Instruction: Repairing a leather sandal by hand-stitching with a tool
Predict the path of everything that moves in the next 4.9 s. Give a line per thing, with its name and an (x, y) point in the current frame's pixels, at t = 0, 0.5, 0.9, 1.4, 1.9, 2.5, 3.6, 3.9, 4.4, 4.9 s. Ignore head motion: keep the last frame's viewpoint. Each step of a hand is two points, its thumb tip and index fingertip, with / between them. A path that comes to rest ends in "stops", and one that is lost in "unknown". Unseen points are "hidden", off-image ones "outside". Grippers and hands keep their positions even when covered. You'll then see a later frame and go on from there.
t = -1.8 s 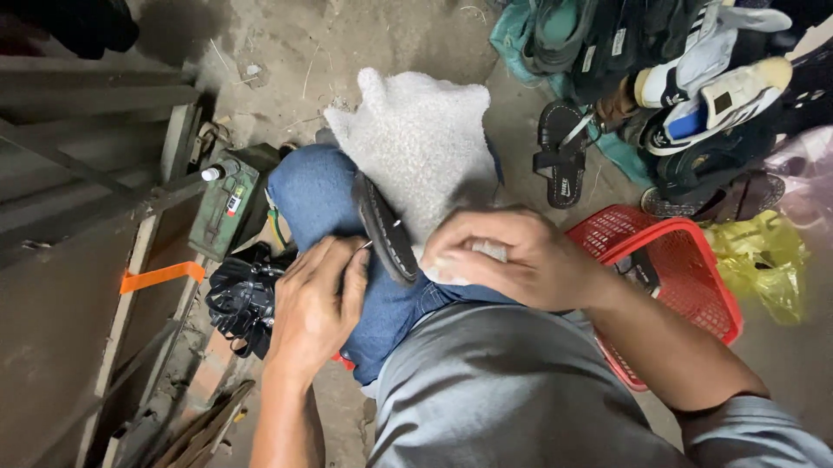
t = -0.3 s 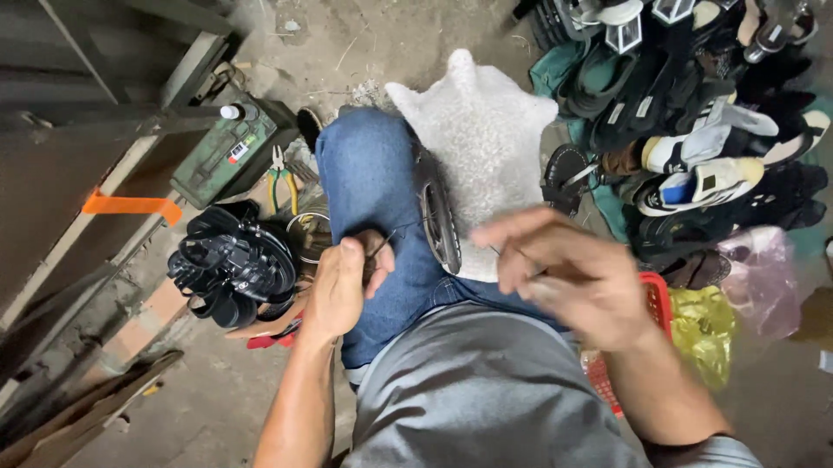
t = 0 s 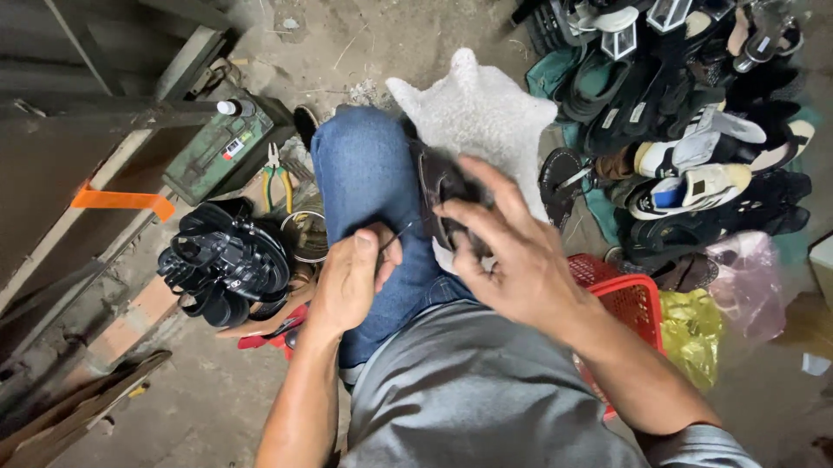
brown leather sandal: (440, 198) (457, 186) (464, 183) (469, 188) (470, 189) (473, 188) (455, 205) (455, 205) (447, 210) (458, 202)
stitching awl: (388, 243) (429, 237) (426, 247) (423, 259) (436, 250) (449, 229) (407, 292) (354, 284) (421, 268) (438, 257)
left hand: (362, 237)/(397, 270) (420, 241)/(424, 261) (429, 260)/(421, 273) (459, 247)/(456, 259) (474, 233)/(453, 249) (455, 226)/(464, 209) (432, 307)/(432, 308) (389, 277)/(388, 268) (443, 256)/(432, 239) (465, 248)/(464, 251)
right hand: (456, 243)/(443, 211) (462, 218)/(454, 197) (475, 213)/(470, 201) (496, 217)/(513, 177) (495, 209)/(513, 227) (499, 206)/(525, 228) (647, 162)/(649, 187) (597, 182)/(608, 182) (486, 223)/(496, 231) (486, 265)/(496, 209)

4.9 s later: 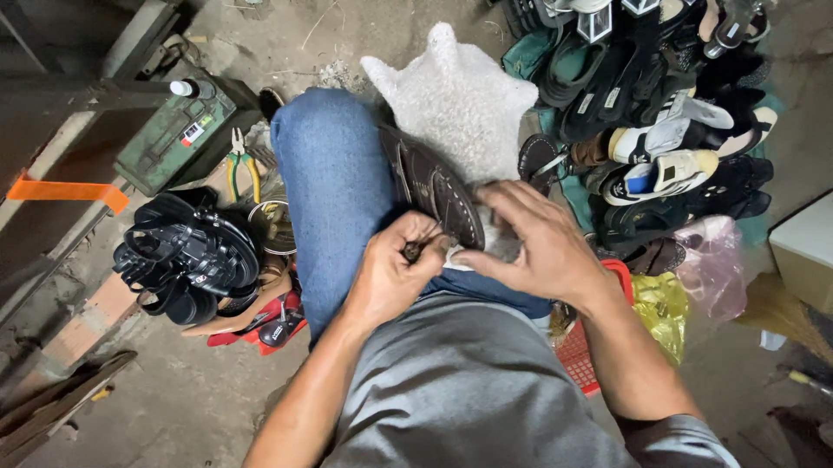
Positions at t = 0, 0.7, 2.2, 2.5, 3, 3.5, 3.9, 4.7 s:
brown leather sandal: (435, 192) (443, 173) (479, 165) (478, 171) (475, 168) (446, 173) (443, 193) (435, 199)
stitching awl: (414, 250) (453, 229) (503, 185) (491, 193) (466, 197) (441, 202) (419, 206) (416, 203)
left hand: (442, 241)/(441, 244) (476, 230)/(474, 220) (483, 221)/(503, 195) (468, 234)/(489, 189) (442, 234)/(465, 183) (431, 208)/(462, 175) (421, 220)/(420, 201) (417, 211)/(396, 216)
right hand: (464, 258)/(474, 199) (511, 215)/(520, 227) (546, 185)/(534, 206) (508, 209)/(516, 199) (480, 211)/(488, 211) (457, 202)/(464, 200) (466, 214)/(471, 208) (464, 221)/(447, 175)

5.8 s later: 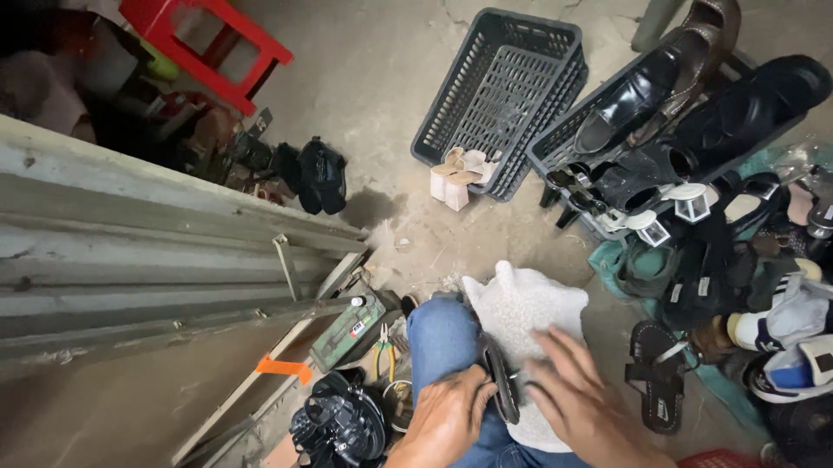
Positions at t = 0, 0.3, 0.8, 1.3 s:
brown leather sandal: (500, 377) (498, 381) (493, 384) (482, 382)
stitching awl: (492, 382) (485, 388) (481, 384) (466, 385)
thin dark thread: (534, 383) (528, 395) (512, 383) (509, 384)
right hand: (533, 390)/(526, 364) (553, 412)/(538, 417) (516, 389)/(511, 383) (523, 389)/(505, 358)

